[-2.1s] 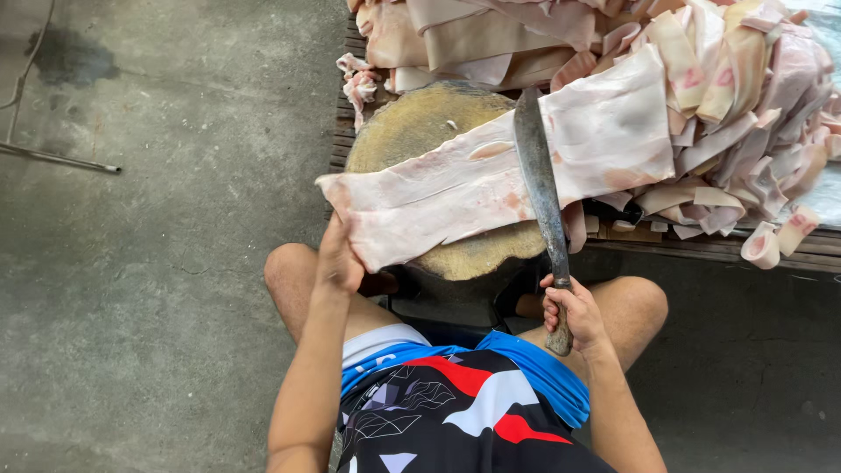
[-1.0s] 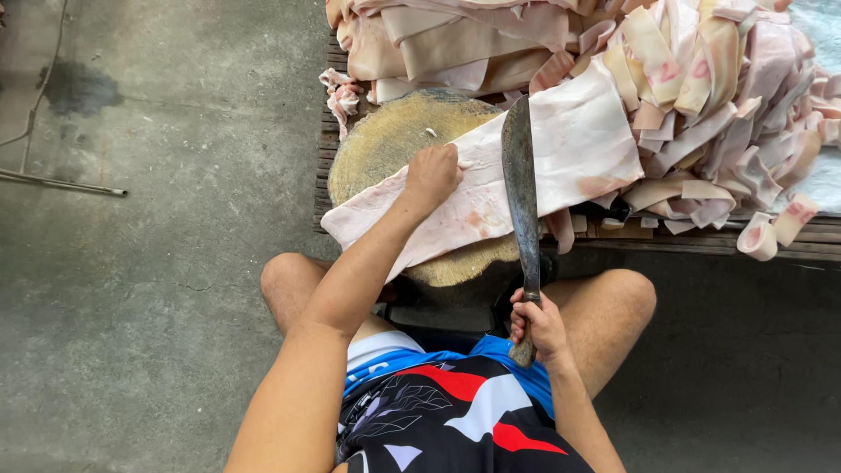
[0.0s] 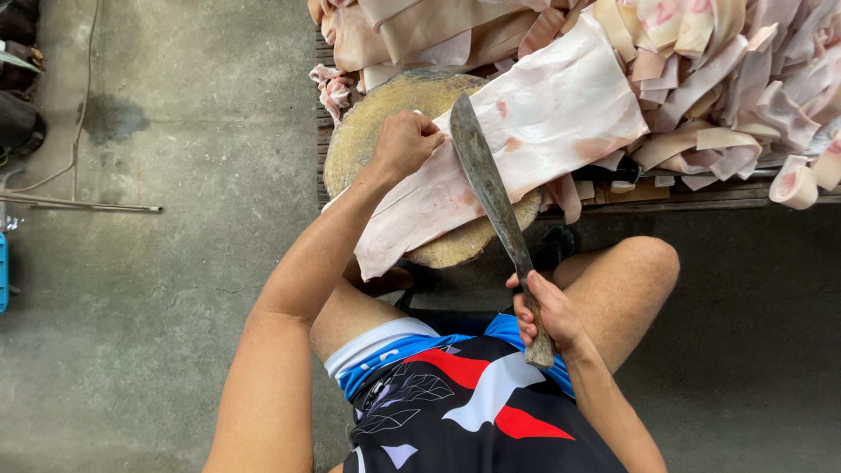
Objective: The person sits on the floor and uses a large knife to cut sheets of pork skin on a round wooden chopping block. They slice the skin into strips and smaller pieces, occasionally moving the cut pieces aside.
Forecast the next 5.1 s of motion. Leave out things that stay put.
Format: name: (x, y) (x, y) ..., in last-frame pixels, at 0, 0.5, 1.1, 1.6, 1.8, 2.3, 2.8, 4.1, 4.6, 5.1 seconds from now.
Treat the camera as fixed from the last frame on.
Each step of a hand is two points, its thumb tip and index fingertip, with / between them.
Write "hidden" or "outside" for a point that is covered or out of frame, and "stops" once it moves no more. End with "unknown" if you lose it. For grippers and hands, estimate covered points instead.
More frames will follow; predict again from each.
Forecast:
large knife with wooden handle: (502, 218) (472, 211) (428, 230) (500, 180) (468, 180) (724, 173) (499, 211) (450, 153) (505, 130) (468, 194)
long pale pork skin sheet: (486, 155) (488, 157) (494, 157) (494, 157) (476, 154) (458, 162) (456, 178) (381, 213) (376, 208) (365, 215)
small scrap of pork fat: (438, 131) (433, 134) (395, 97) hidden hidden hidden hidden hidden hidden hidden
left hand: (442, 137)/(439, 138) (435, 130)/(430, 137) (390, 88)/(393, 81) (335, 134)/(315, 113) (352, 220)/(334, 215) (335, 245)/(330, 223) (325, 252)/(324, 236) (321, 233)/(319, 218) (319, 237)/(316, 224) (310, 232)/(306, 220)
right hand: (535, 271)/(510, 286) (496, 251)/(481, 267) (454, 248)/(434, 267) (530, 278)/(543, 235) (493, 253)/(496, 216) (614, 293)/(686, 268) (526, 287)/(525, 250) (493, 268)/(492, 234) (520, 278)/(540, 237) (505, 266)/(501, 230)

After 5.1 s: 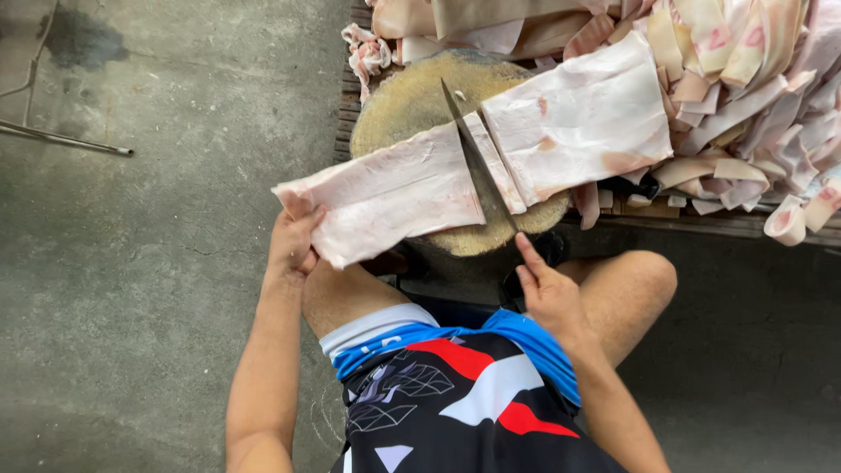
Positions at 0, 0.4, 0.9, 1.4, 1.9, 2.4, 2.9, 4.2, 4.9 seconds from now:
large knife with wooden handle: (494, 193) (509, 180) (493, 165) (480, 187) (475, 197) (519, 208) (479, 199) (484, 190) (471, 195)
long pale pork skin sheet: (384, 197) (382, 193) (388, 194) (399, 199) (391, 196) (386, 189) (393, 201) (384, 200) (431, 239)
bunch of pork skin strips: (499, 164) (485, 166) (503, 152) (496, 163) (496, 163) (500, 158) (499, 168) (494, 159) (517, 155)
left hand: (321, 206)/(318, 193) (322, 201)/(319, 184) (331, 215)/(328, 201) (350, 212)/(341, 193) (342, 209)/(334, 191) (335, 188)/(331, 170) (344, 211)/(337, 193) (345, 210)/(335, 192) (422, 283)/(410, 268)
right hand: (519, 270)/(522, 234) (535, 283)/(541, 242) (515, 250)/(521, 216) (496, 259)/(500, 221) (492, 265)/(494, 235) (553, 277)/(553, 237) (493, 268)/(499, 234) (510, 261)/(511, 227) (488, 281)/(494, 247)

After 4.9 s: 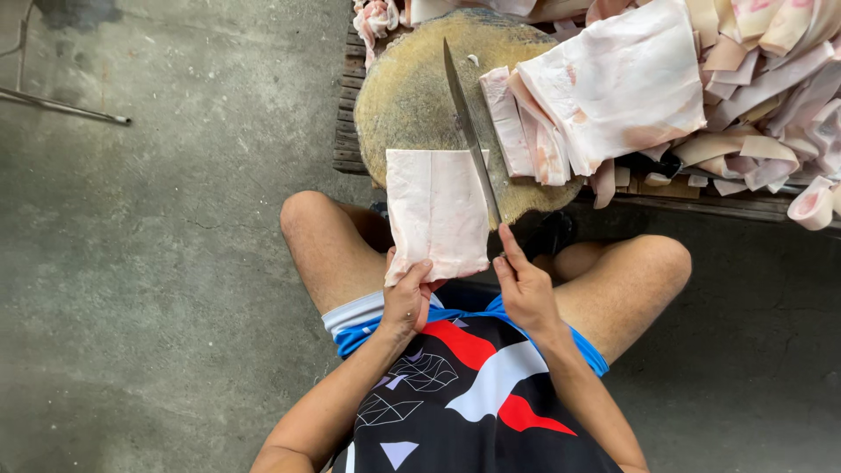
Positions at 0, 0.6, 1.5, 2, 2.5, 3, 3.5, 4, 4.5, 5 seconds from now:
large knife with wooden handle: (481, 168) (494, 167) (530, 173) (521, 163) (520, 147) (495, 185) (630, 143) (646, 143) (643, 148) (749, 141)
long pale pork skin sheet: (438, 214) (438, 200) (437, 118) stops
bunch of pork skin strips: (526, 126) (526, 126) (526, 126) (526, 126) (526, 126) (526, 126) (525, 124) (520, 102) (517, 106) (614, 17)
left hand: (428, 261)/(415, 245) (413, 243)/(398, 226) (489, 170)/(487, 159) (473, 181)/(468, 163) (474, 175)/(470, 170) (473, 178)/(467, 163) (513, 139)/(495, 119) (551, 135)/(516, 97) (524, 117)/(502, 104) (615, 62)/(607, 46)
right hand: (497, 260)/(504, 224) (514, 264)/(522, 223) (533, 255)/(549, 220) (524, 261)/(544, 224) (528, 282)/(549, 246) (507, 278)/(520, 241) (580, 282)/(620, 249) (598, 260)/(636, 226) (600, 258)/(636, 222) (652, 268)/(725, 231)

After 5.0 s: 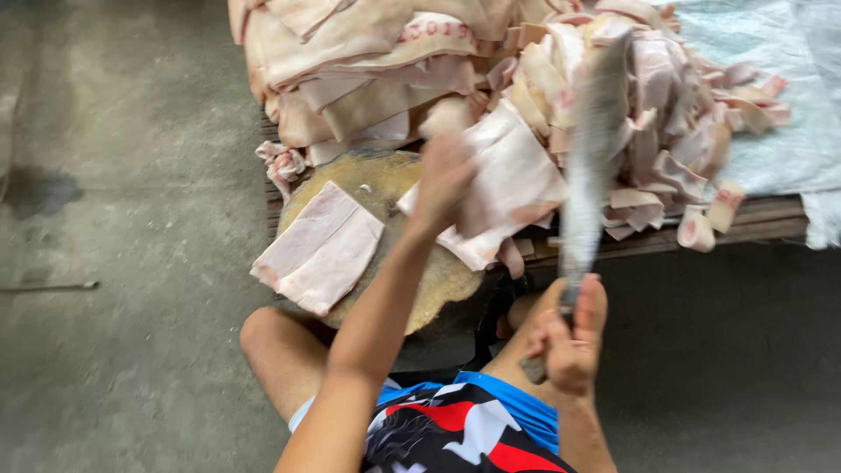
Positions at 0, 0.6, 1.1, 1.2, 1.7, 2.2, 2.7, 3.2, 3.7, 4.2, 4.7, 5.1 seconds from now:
large knife with wooden handle: (585, 204) (447, 256) (453, 246) (451, 243) (404, 245) (404, 246) (394, 211) (535, 199) (418, 230) (453, 239) (379, 248) (427, 199)
long pale pork skin sheet: (319, 247) (313, 234) (347, 241) (360, 255) (361, 259) (362, 253) (366, 252) (366, 246) (359, 251) (381, 263) (365, 256) (365, 257)
bunch of short pork skin strips: hidden hidden hidden hidden hidden hidden (394, 219) (394, 219) (421, 211) (419, 217) stops
left hand: (475, 162)/(467, 151) (289, 256)/(266, 260) (343, 240)/(331, 221) (338, 256)/(324, 233) (335, 255)/(318, 233) (334, 255)/(317, 236) (338, 236)/(334, 223) (329, 238)/(326, 225) (326, 238)/(319, 222) (364, 251)/(369, 237) (340, 262)/(325, 248) (336, 267)/(326, 257)
right hand: (550, 318)/(593, 275) (471, 336)/(478, 295) (480, 309)/(481, 275) (476, 313)/(478, 277) (429, 316)/(426, 281) (432, 314)/(426, 284) (439, 312)/(438, 280) (463, 335)/(474, 301) (451, 304)/(451, 271) (472, 288)/(475, 256) (418, 324)/(412, 290) (456, 343)/(464, 306)

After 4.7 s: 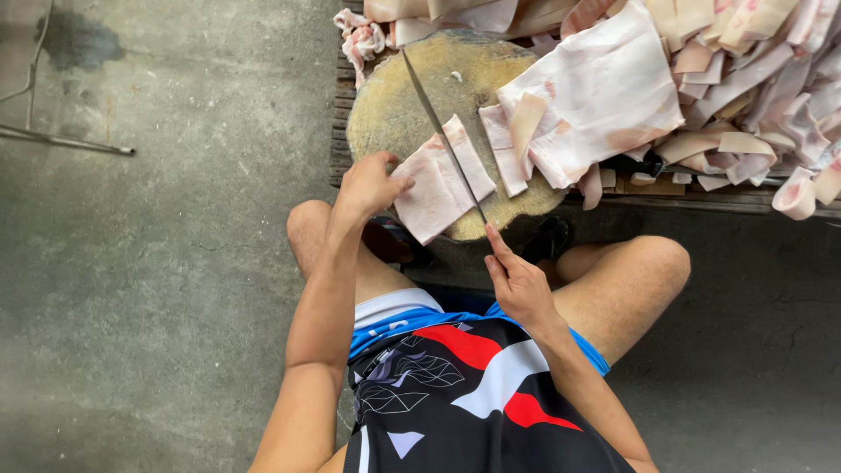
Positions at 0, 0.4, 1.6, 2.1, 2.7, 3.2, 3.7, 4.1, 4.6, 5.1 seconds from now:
large knife with wooden handle: (461, 173) (559, 119) (467, 189) (498, 146) (484, 172) (656, 138) (640, 142) (599, 146) (570, 163) (587, 168)
long pale pork skin sheet: (440, 180) (441, 181) (428, 179) (443, 184) (452, 149) hidden hidden hidden hidden hidden
bunch of short pork skin strips: (513, 142) (513, 142) (513, 142) (513, 142) (513, 142) (533, 168) (543, 152) (535, 139) (514, 146) (499, 140)
left hand: (409, 182)/(394, 165) (406, 188)/(394, 175) (405, 169)/(407, 162) (383, 186)/(386, 166) (474, 170)/(466, 152) (504, 195)/(585, 156) (508, 189)/(564, 123) (510, 169)/(551, 114) (477, 185)/(521, 133) (486, 171)/(505, 145)
right hand: (489, 261)/(491, 225) (555, 288)/(580, 250) (491, 252)/(492, 217) (493, 282)/(497, 255) (501, 244)/(506, 206) (618, 230)/(635, 189) (605, 214)/(626, 176) (574, 225)/(601, 179) (564, 225)/(550, 219) (573, 238)/(566, 244)

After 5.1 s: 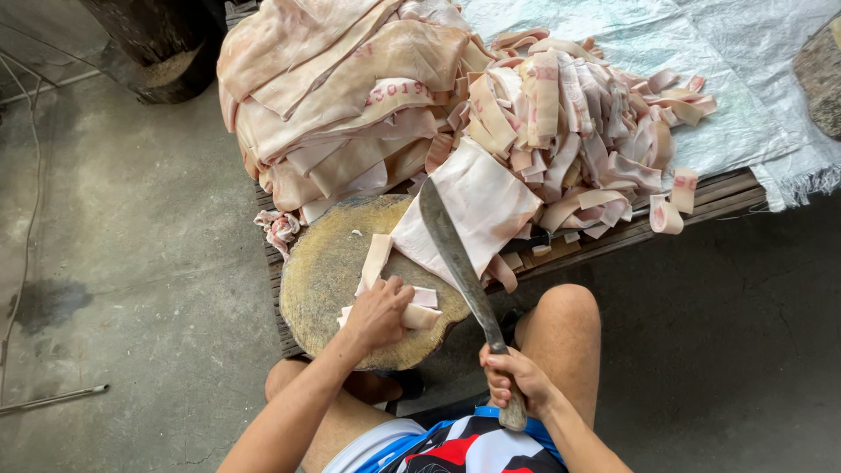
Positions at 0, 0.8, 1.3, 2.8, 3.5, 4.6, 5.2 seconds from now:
large knife with wooden handle: (473, 292) (479, 271) (556, 227) (463, 294) (398, 288) (415, 312) (433, 311)
square pork skin piece with red spots: (468, 210) (468, 210) (468, 210) (375, 275) (392, 278) (403, 286) (421, 249)
bunch of short pork skin strips: (394, 297) (370, 316) (406, 146) hidden hidden hidden hidden
left hand: (396, 323)/(403, 297) (373, 315)/(351, 301) (429, 159)/(421, 138) (312, 274)/(314, 273) (339, 307)/(347, 298) (362, 298)/(345, 268) (266, 270)/(256, 253)
right hand: (488, 356)/(486, 363) (488, 354)/(489, 360) (535, 336)/(530, 340) (483, 349)/(473, 351) (431, 353)/(425, 316) (455, 383)/(446, 344) (466, 372)/(462, 335)

